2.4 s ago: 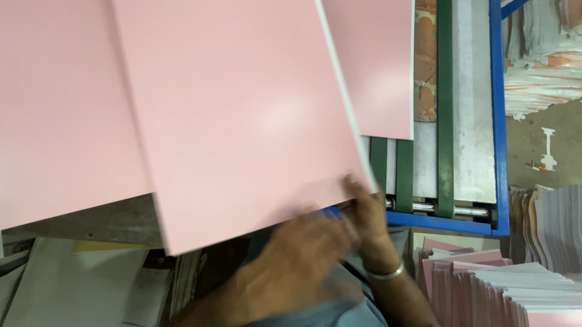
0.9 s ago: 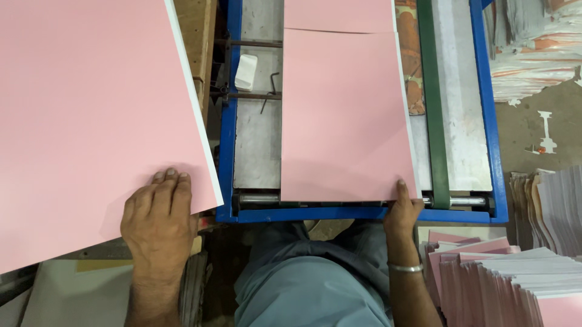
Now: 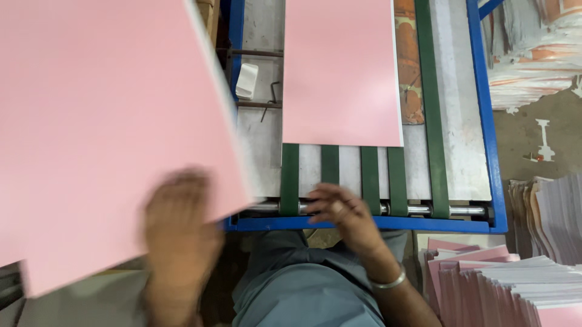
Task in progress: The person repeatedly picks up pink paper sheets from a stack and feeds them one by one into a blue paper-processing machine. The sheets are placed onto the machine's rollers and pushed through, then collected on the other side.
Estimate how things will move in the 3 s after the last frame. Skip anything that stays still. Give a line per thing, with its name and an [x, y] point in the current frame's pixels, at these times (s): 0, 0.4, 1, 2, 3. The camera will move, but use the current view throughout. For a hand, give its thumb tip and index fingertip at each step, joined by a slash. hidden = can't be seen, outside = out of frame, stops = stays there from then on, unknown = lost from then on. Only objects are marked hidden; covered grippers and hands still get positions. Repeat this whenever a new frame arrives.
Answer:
pink paper sheet: [118, 123] [258, 107] [347, 152] [340, 88] [340, 88]
pink paper sheet: hidden [79, 119] [79, 119] [87, 121] [349, 113]
left hand: [214, 217]/[202, 178] [251, 215]/[228, 182] [186, 188]/[167, 171] [160, 216]/[158, 178] [176, 180]/[172, 164]
right hand: [335, 204]/[322, 186] [366, 169]/[366, 162] [392, 230]/[395, 222] [382, 173]/[373, 171] [404, 173]/[414, 175]

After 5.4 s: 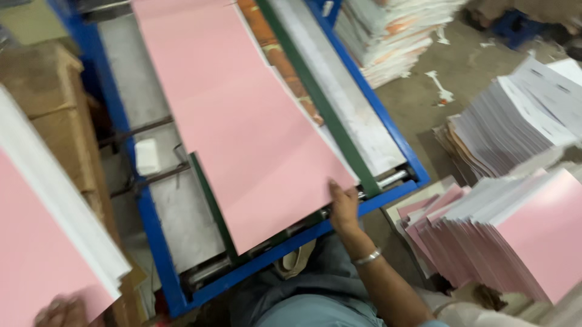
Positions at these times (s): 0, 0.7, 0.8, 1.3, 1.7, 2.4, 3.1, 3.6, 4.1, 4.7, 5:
pink paper sheet: [264, 159] [247, 169] [242, 160] [230, 135] [133, 93] [133, 93] [133, 93] [133, 93] [133, 93] hidden hidden
pink paper sheet: [36, 245] outside outside outside outside [251, 152] [243, 176] [218, 142] [72, 109] stops
pink paper sheet: hidden hidden hidden hidden hidden outside outside outside outside [87, 180] [176, 111]
right hand: [332, 183]/[330, 182] [329, 206]/[327, 203] [322, 196]/[320, 192] [306, 181]/[302, 182] [255, 239]/[240, 231] [331, 175]/[335, 168] [339, 208]/[340, 202] [306, 166]/[308, 163] [266, 220]/[252, 218] [227, 167]/[226, 145] [274, 138]/[279, 120]

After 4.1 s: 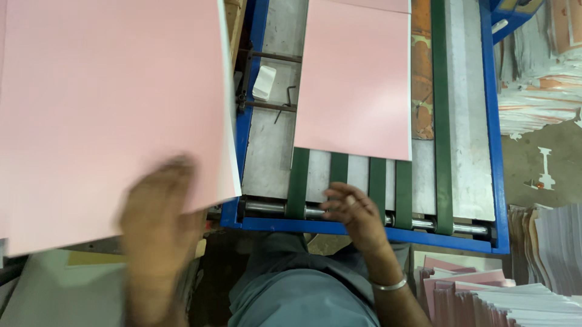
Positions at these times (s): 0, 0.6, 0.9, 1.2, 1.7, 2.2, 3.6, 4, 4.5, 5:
pink paper sheet: [114, 104] [270, 77] [352, 59] [362, 112] [359, 130] [359, 92] [367, 8] stops
pink paper sheet: hidden [102, 100] [102, 100] [102, 100] [102, 100] [123, 95] [358, 145] [362, 125] [382, 9] [382, 9]
pink paper sheet: hidden hidden hidden hidden hidden hidden [114, 98] [122, 99] [111, 106] [234, 109]
left hand: [192, 197]/[198, 164] [367, 288]/[381, 253] [393, 284]/[397, 252] [370, 308]/[386, 281] [208, 195]/[195, 167] [211, 202]/[204, 180] [202, 186]/[198, 165] [208, 191]/[204, 172] [193, 207]/[189, 171] [310, 228]/[307, 189]
right hand: [350, 198]/[335, 188] [365, 134]/[372, 114] [406, 134]/[419, 120] [407, 173]/[416, 163] [401, 197]/[410, 191] [391, 159]/[384, 156] [404, 220]/[407, 212] [402, 198]/[406, 195] [386, 185]/[379, 180] [333, 200]/[324, 185]

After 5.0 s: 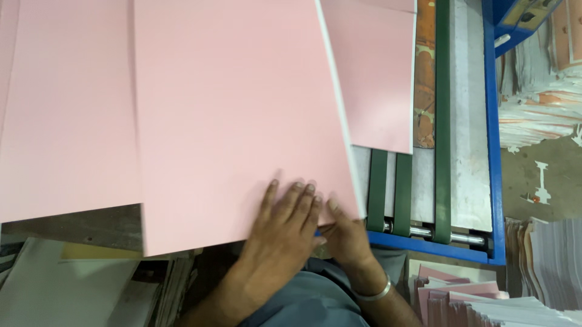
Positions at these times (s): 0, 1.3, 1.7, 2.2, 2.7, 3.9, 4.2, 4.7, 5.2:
pink paper sheet: [241, 109] [361, 140] [365, 118] [376, 16] [376, 16] [376, 16] [376, 16] [376, 16] hidden
pink paper sheet: [73, 100] [131, 95] [136, 88] [174, 95] [346, 127] [365, 132] [371, 19] stops
pink paper sheet: hidden hidden hidden hidden [169, 82] [129, 101] [131, 97] [249, 113] [372, 130]
left hand: [311, 230]/[310, 192] [205, 188]/[203, 176] [211, 207]/[209, 173] [214, 207]/[219, 167] [235, 203]/[226, 169] [205, 200]/[202, 177] [197, 212]/[198, 179] [312, 242]/[307, 197] [205, 180]/[210, 161]
right hand: [334, 203]/[326, 188] [402, 214]/[404, 211] [393, 189]/[388, 186] [352, 206]/[340, 194] [402, 191]/[401, 184] [395, 193]/[396, 191] [378, 197]/[371, 192] [337, 200]/[329, 188] [412, 196]/[415, 191]

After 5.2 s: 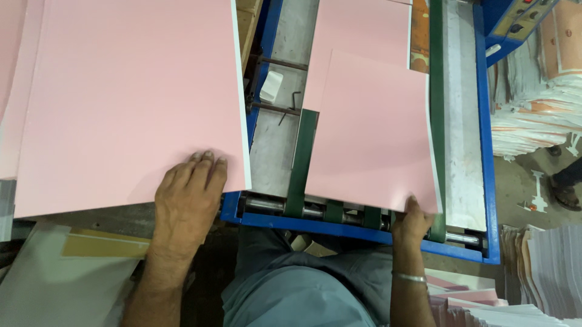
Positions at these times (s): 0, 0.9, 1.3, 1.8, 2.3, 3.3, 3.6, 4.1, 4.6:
pink paper sheet: [373, 132] [358, 141] [359, 116] [378, 25] [378, 25] [378, 25] [378, 25] [378, 25] hidden
pink paper sheet: [136, 91] [143, 93] [141, 92] [200, 103] [330, 113] [359, 140] [362, 122] [363, 23] [363, 23]
pink paper sheet: hidden hidden hidden [65, 95] [65, 95] [139, 92] [148, 91] [155, 93] [322, 123]
left hand: [215, 175]/[220, 157] [218, 183]/[211, 169] [216, 195]/[212, 170] [255, 214]/[262, 176] [229, 187]/[220, 158] [213, 181]/[213, 167] [212, 187]/[215, 168] [223, 195]/[225, 160] [244, 191]/[234, 159]
right hand: [412, 197]/[415, 192] [391, 214]/[394, 210] [385, 195]/[377, 193] [338, 216]/[322, 199] [394, 185]/[397, 178] [397, 210]/[402, 210] [392, 194]/[389, 190] [348, 206]/[335, 194] [393, 186]/[395, 178]

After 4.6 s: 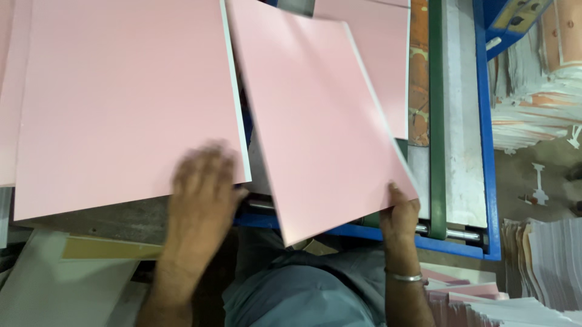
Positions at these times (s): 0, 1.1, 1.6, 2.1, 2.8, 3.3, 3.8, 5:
pink paper sheet: [323, 123] [359, 141] [360, 36] [360, 36] [360, 36] [360, 36] [360, 36] hidden
pink paper sheet: [127, 91] [139, 99] [120, 96] [247, 109] [359, 151] [355, 153] [355, 118] [343, 34]
pink paper sheet: hidden hidden hidden [89, 105] [89, 105] [138, 100] [136, 101] [362, 139]
left hand: [244, 191]/[234, 159] [217, 192]/[214, 166] [182, 196]/[188, 159] [307, 228]/[301, 186] [211, 168]/[214, 149] [213, 179]/[212, 161] [208, 192]/[209, 160] [215, 165]/[217, 147]
right hand: [393, 184]/[395, 176] [397, 215]/[400, 215] [384, 197]/[376, 192] [339, 194]/[334, 181] [405, 225]/[406, 221] [401, 228]/[403, 226] [388, 196]/[383, 192] [406, 196]/[415, 187]

